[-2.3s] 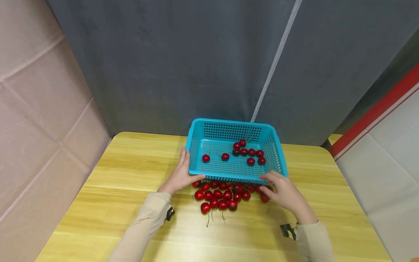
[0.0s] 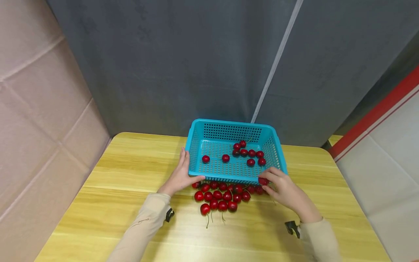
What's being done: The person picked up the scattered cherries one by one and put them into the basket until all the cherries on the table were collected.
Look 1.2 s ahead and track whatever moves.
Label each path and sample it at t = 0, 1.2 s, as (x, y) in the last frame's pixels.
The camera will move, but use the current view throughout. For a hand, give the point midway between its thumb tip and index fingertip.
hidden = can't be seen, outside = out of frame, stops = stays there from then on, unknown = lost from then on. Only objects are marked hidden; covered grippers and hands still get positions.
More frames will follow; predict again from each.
red cherry: (263, 181) (253, 138)
right hand: (261, 184) (252, 141)

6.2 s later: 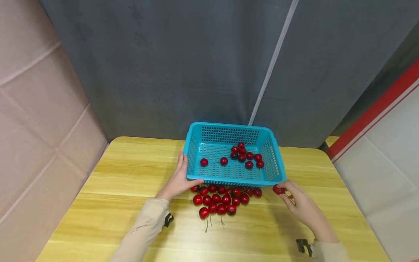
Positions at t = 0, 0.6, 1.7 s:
red cherry: (278, 190) (262, 152) (231, 141)
right hand: (279, 193) (262, 156) (230, 142)

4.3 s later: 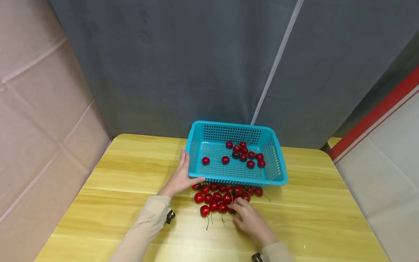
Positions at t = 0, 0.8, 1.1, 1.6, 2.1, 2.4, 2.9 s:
red cherry: (232, 210) (232, 215) (233, 216) (237, 214) (242, 188) (244, 169) (240, 153)
right hand: (231, 214) (231, 218) (232, 220) (236, 218) (244, 191) (244, 174) (239, 155)

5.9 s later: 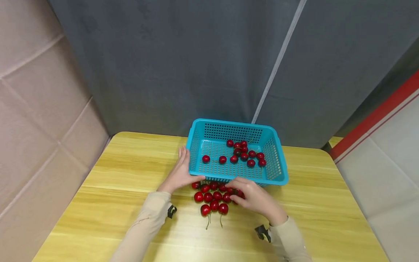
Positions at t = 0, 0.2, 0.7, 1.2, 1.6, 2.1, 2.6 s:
red cherry: (223, 209) (223, 209) (223, 210) (224, 213) (228, 211) (237, 198) (241, 158)
right hand: (227, 194) (224, 206) (221, 214) (221, 217) (225, 215) (237, 200) (240, 162)

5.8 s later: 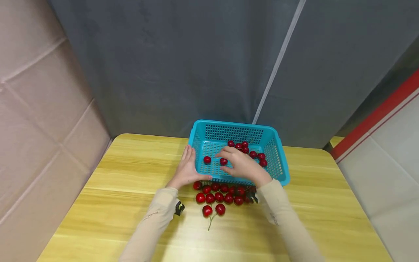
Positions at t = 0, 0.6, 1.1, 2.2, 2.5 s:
red cherry: (220, 209) (220, 210) (222, 216) (236, 167) (237, 145)
right hand: (217, 166) (219, 213) (219, 221) (234, 173) (235, 148)

